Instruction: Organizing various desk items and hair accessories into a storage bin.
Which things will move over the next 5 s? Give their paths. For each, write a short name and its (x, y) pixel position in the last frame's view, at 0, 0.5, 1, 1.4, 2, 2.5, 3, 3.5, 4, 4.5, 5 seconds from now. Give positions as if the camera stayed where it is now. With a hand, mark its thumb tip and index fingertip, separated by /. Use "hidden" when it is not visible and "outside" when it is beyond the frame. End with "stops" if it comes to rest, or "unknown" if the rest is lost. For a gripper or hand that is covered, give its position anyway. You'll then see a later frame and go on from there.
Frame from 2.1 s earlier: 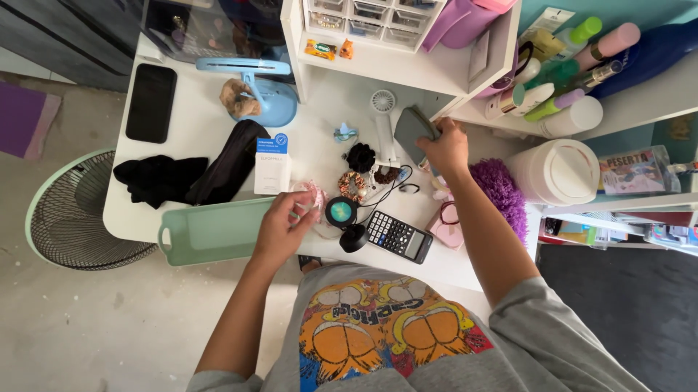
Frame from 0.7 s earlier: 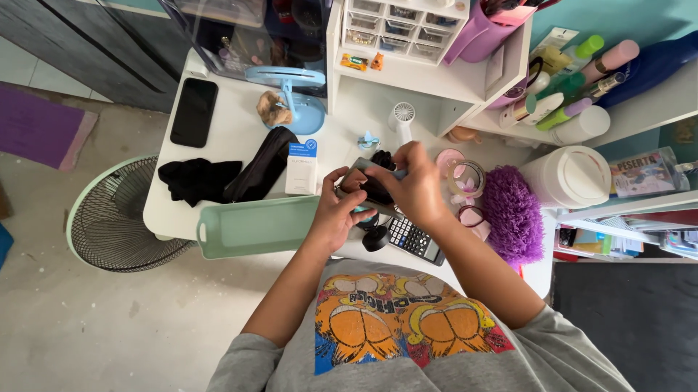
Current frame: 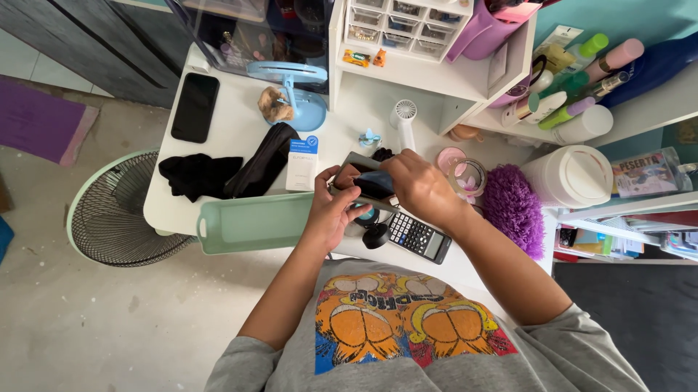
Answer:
gray-green zip wallet: (369, 183) (363, 184) (364, 185) (371, 199) (342, 256) (332, 271) (328, 272) (323, 259) (333, 223) (315, 204) (366, 196)
left hand: (356, 191)/(339, 169) (355, 196)/(335, 173) (348, 192)/(331, 175) (379, 201)/(365, 180) (350, 260)/(352, 236) (339, 278)/(352, 250) (332, 279)/(352, 253) (332, 258)/(341, 241) (329, 207)/(334, 197) (297, 193)/(306, 186) (354, 194)/(343, 187)
right hand: (394, 175)/(385, 163) (378, 188)/(378, 182) (387, 180)/(384, 158) (394, 204)/(397, 186) (362, 223)/(350, 215) (358, 244)/(354, 237) (360, 252)/(355, 239) (357, 234)/(359, 228) (365, 232)/(368, 226) (350, 234)/(349, 225) (385, 219)/(402, 193)

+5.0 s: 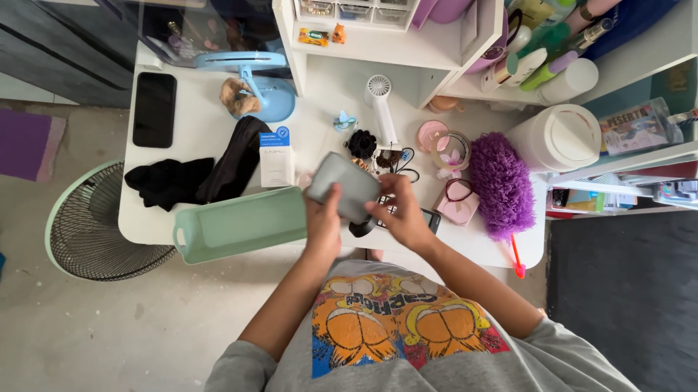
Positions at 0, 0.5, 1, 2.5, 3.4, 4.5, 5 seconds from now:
gray-green zip wallet: (344, 187) (436, 184) (426, 169) stops
scientific calculator: (421, 218) (421, 218) (421, 218) (336, 164) (370, 203) (308, 182) (312, 188)
white calculator cover: hidden hidden hidden (334, 165) (250, 156) (303, 172) (311, 185)
left hand: (332, 186)/(322, 179) (337, 196)/(330, 187) (270, 209)/(266, 203) (329, 166)/(327, 159) (208, 155)/(238, 116) (259, 156)/(286, 125) (267, 161)/(296, 129)
right hand: (366, 209)/(381, 180) (437, 190)/(452, 173) (425, 178)/(439, 158) (376, 183)/(381, 178) (401, 213)/(398, 197) (337, 239)/(326, 215) (332, 251)/(322, 209)

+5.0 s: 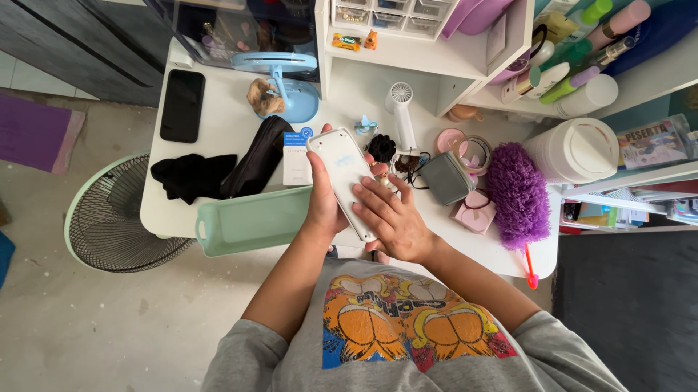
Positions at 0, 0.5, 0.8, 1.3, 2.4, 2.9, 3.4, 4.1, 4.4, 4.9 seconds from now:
gray-green zip wallet: (446, 177) (446, 177) (446, 177) (446, 177) (446, 177) (446, 177) (438, 176) (262, 224) (252, 231) (244, 225)
scientific calculator: (349, 183) (354, 183) (349, 184) (328, 186) (284, 222) (268, 233) (261, 235) (280, 257) (273, 249) (255, 228)
white calculator cover: (345, 181) (351, 183) (346, 185) (329, 183) (291, 224) (274, 229) (268, 230) (286, 242) (278, 242) (267, 224)
long green plastic bin: (258, 220) (258, 220) (258, 220) (258, 220) (300, 211) (305, 216) stops
left hand: (304, 156)/(330, 127) (307, 157)/(345, 122) (302, 156)/(352, 151) (284, 183)/(299, 185) (254, 244)/(227, 215) (263, 239)/(258, 224) (256, 245)/(252, 228) (270, 266)/(263, 253) (268, 261)/(257, 254) (262, 238)/(246, 245)
right hand: (363, 246)/(356, 205) (351, 248)/(348, 208) (375, 217)/(368, 190) (348, 193)/(354, 169) (287, 230)/(279, 214) (380, 195)/(380, 165) (432, 192)/(457, 179) (257, 218)/(241, 215) (252, 224)/(229, 229) (287, 235)/(274, 216)

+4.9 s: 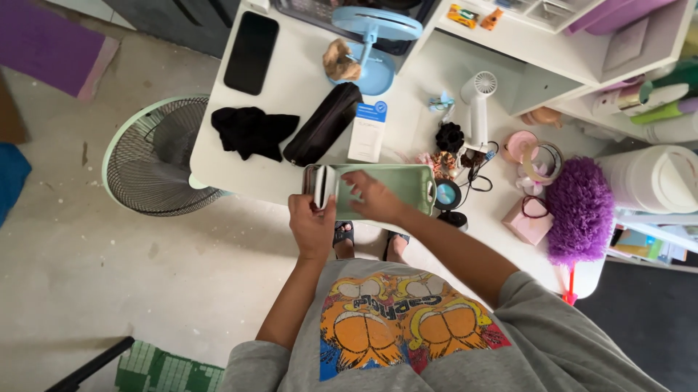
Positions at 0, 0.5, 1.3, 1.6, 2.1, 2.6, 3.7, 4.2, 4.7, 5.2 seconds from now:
gray-green zip wallet: (310, 182) (313, 175) (327, 179) stops
scientific calculator: (324, 187) (323, 183) (338, 181) stops
white calculator cover: (329, 186) (332, 181) (370, 182) stops
small black projector lamp with cord: (449, 207) (449, 207) (449, 207) (461, 199) (547, 189) (575, 156) (589, 163) (526, 178) (488, 112) (446, 145)
left hand: (335, 199)/(318, 202) (333, 190)/(315, 181) (323, 213)/(297, 188) (346, 203)/(334, 183) (453, 219)/(452, 197) (521, 169)/(511, 148) (521, 179)/(513, 152) (450, 172)/(459, 158) (432, 124)/(431, 111) (425, 161)/(409, 148)
right hand: (353, 201)/(344, 179) (338, 204)/(337, 174) (451, 181)/(451, 168) (449, 238)/(451, 205) (502, 228)/(526, 203) (523, 207)/(564, 181) (519, 136)/(520, 128) (514, 179)/(502, 167) (483, 194)/(464, 178) (458, 169)/(458, 164)

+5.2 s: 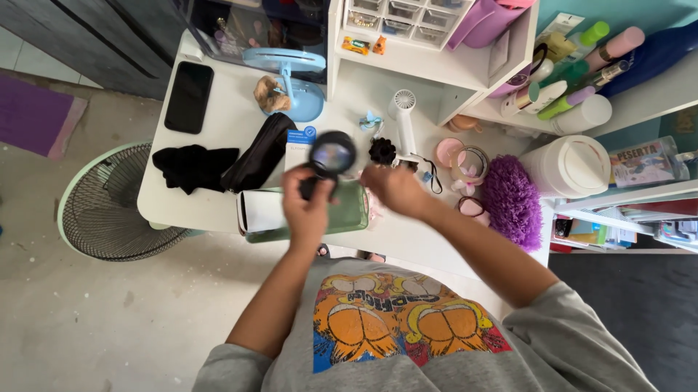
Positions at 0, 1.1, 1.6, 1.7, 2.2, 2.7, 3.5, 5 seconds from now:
scientific calculator: (246, 211) (246, 211) (246, 211) (246, 211) (246, 211) (267, 212) (272, 209) (251, 218)
white calculator cover: (264, 210) (264, 210) (264, 210) (264, 210) (264, 210) (289, 214) (298, 207) (262, 215)
small black projector lamp with cord: (325, 167) (330, 226) (331, 212) (329, 210) (327, 204) (328, 208) (330, 207) (340, 205)
left hand: (329, 182)/(314, 173) (349, 225)/(340, 216) (334, 223)/(326, 217) (334, 221)/(323, 214) (279, 226)/(254, 212) (278, 221)/(257, 213) (297, 215)/(291, 204) (271, 239)/(261, 217)
right hand: (367, 184)/(367, 179) (339, 224)/(327, 223) (337, 215)/(325, 198) (337, 214)/(323, 197) (339, 201)/(329, 185) (343, 205)/(330, 190) (344, 204)/(332, 192) (396, 134)/(419, 114)

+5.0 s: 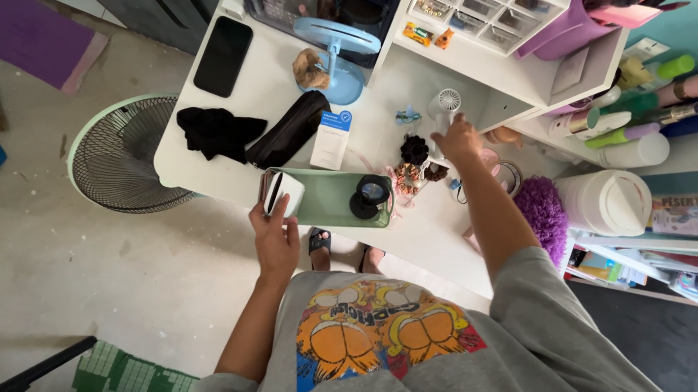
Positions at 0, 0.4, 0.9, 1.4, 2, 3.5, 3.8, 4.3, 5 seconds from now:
small black projector lamp with cord: (370, 197) (370, 197) (370, 197) (370, 197) (370, 197) (366, 203) (345, 196) (331, 197) (330, 192)
white handheld fan: (444, 115) (442, 123) (425, 143) (322, 190) (310, 187) (305, 185) stops
left hand: (291, 219)/(285, 195) (282, 214)/(280, 195) (293, 207)/(288, 191) (292, 207)/(287, 192) (296, 218)/(265, 183) (270, 222)/(242, 196) (270, 226)/(242, 200) (271, 227)/(244, 200) (278, 231)/(252, 202)
right hand: (431, 135)/(458, 120) (440, 153)/(457, 138) (410, 198)/(397, 148) (318, 210)/(309, 192) (312, 213)/(319, 196) (378, 196)/(381, 180) (357, 188)/(359, 175) (346, 192)/(341, 174) (370, 179)/(371, 170)

